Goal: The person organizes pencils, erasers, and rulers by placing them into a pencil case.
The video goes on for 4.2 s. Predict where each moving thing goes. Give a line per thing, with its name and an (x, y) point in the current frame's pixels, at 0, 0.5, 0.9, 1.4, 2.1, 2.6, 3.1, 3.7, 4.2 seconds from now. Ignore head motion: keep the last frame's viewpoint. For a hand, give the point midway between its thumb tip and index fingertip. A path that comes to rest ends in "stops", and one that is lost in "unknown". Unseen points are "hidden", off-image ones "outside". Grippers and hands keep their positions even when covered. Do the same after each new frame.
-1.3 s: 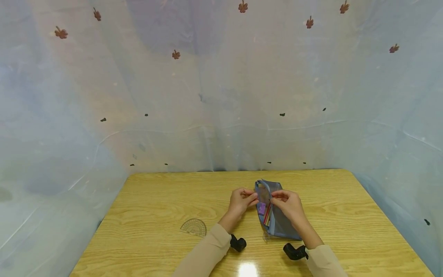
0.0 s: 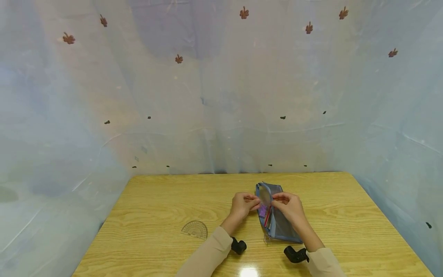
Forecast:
left hand: (257, 200) (255, 199) (250, 198) (242, 196) (233, 197) (226, 200) (216, 204) (205, 209) (197, 212)

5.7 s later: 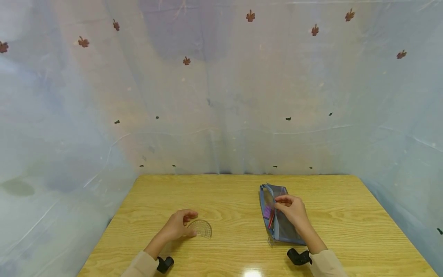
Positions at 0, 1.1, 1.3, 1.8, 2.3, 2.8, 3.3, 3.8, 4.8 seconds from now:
clear plastic protractor: (200, 229) (201, 229) (201, 229) (200, 228) (201, 227) (201, 226) (203, 224) (203, 223) (206, 221)

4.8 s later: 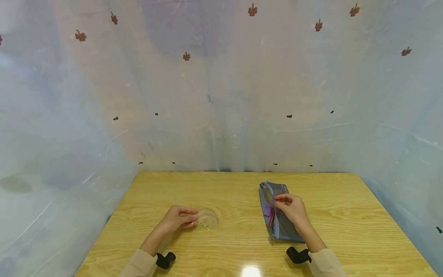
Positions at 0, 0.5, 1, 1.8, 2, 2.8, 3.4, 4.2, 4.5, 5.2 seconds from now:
clear plastic protractor: (206, 219) (212, 217) (222, 215) (235, 211) (238, 209) (246, 205) (254, 203) (260, 201) (263, 200) (266, 199)
left hand: (194, 216) (199, 214) (210, 211) (223, 206) (227, 204) (236, 201) (243, 201) (249, 201) (251, 200) (254, 202)

